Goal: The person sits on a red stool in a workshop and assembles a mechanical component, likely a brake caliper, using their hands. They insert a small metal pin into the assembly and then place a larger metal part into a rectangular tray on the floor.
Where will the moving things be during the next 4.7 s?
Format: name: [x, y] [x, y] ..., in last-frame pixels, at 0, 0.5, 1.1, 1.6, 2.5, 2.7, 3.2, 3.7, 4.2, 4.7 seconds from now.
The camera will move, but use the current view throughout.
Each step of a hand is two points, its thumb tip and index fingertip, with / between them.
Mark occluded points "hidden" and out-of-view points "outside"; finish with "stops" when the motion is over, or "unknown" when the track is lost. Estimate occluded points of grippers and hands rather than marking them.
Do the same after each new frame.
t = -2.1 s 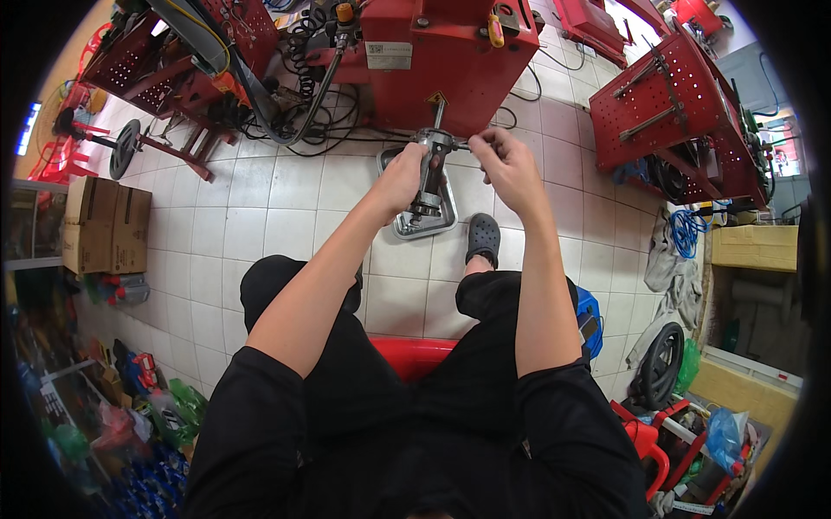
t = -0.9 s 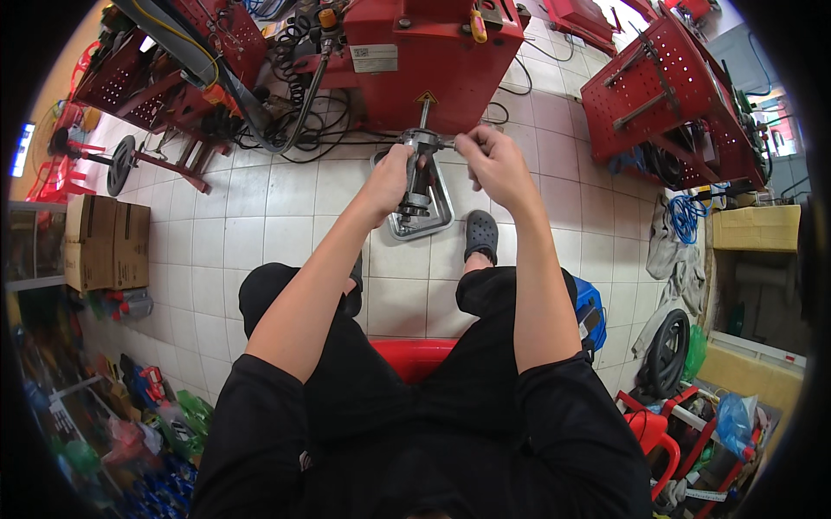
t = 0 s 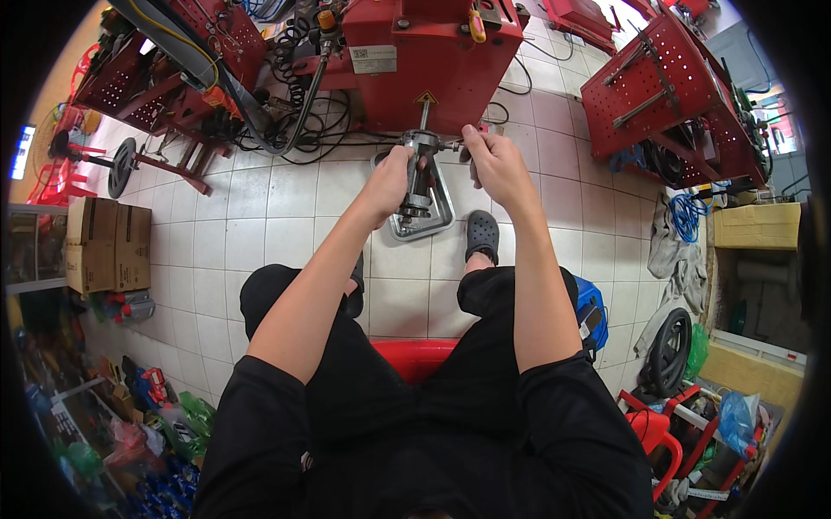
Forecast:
cylindrical metal puller assembly with threaded rod: [419, 166] [419, 166] [421, 162] [418, 149] [426, 150] [424, 150] [424, 150] [424, 152] [428, 152] [414, 146]
small steel bolt: [449, 147] [447, 146] [443, 141] [443, 124] [451, 135] [449, 133] [452, 134] [450, 136] [456, 140] [435, 116]
left hand: [404, 147]/[426, 167] [403, 147]/[425, 166] [410, 147]/[420, 162] [407, 142]/[417, 146] [416, 146]/[430, 148] [415, 146]/[431, 148] [415, 144]/[432, 150] [414, 147]/[428, 151] [419, 150]/[430, 155] [408, 139]/[420, 140]
right hand: [462, 137]/[466, 156] [453, 146]/[461, 156] [455, 143]/[456, 145] [446, 150]/[443, 147] [461, 128]/[452, 141] [458, 132]/[451, 133] [458, 135]/[455, 125] [460, 130]/[451, 141] [465, 125]/[459, 153] [428, 153]/[424, 152]

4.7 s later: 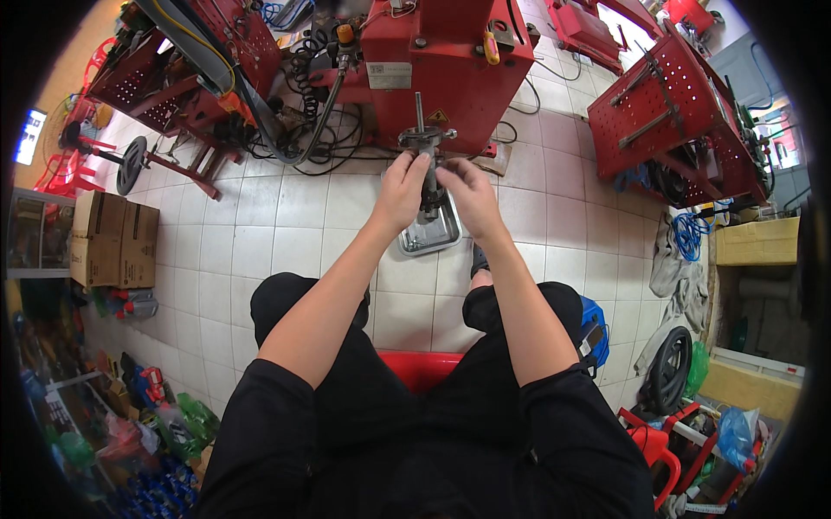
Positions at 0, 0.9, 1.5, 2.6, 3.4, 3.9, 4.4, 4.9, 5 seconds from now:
cylindrical metal puller assembly with threaded rod: [428, 162] [453, 175] [477, 172] [451, 196] [443, 188] stops
small steel bolt: [449, 134] [468, 152] [494, 154] [476, 174] [466, 167] stops
small steel bolt: hidden [414, 254] [414, 254] [408, 176] [410, 178] [407, 176] stops
left hand: [423, 156]/[434, 157] [393, 226]/[392, 229] [409, 249]/[406, 245] [396, 188]/[398, 179] [399, 184]/[401, 177] [400, 187]/[397, 169] [396, 176]/[394, 156] [397, 179]/[377, 152] [395, 179]/[377, 152]
right hand: [442, 169]/[437, 169] [454, 173]/[445, 183] [480, 175]/[468, 181] [454, 200]/[442, 209] [443, 196]/[436, 201] [443, 197]/[437, 205] [440, 196]/[435, 200] stops

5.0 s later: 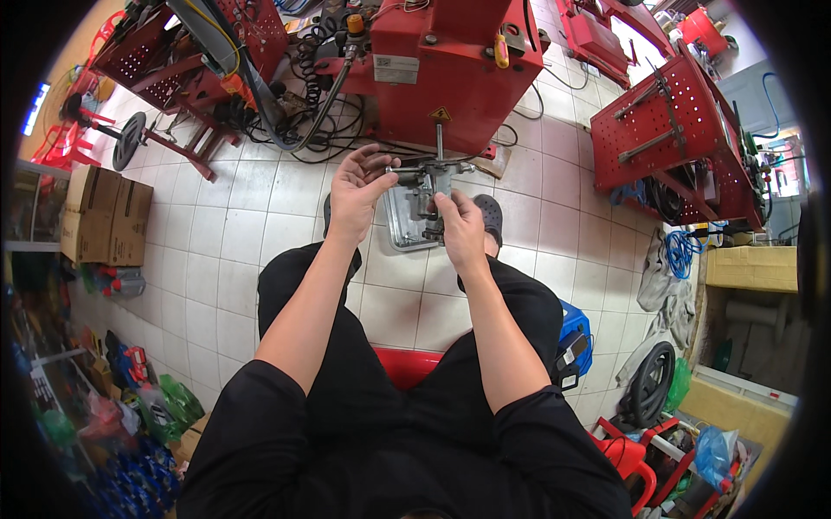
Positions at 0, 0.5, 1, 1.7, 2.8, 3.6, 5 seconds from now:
left hand: [392, 177]/[377, 147] [386, 169]/[384, 157] [400, 178]/[396, 168] [394, 175]/[394, 163] [387, 167]/[392, 167] [390, 168]/[397, 172] [386, 172]/[390, 162]

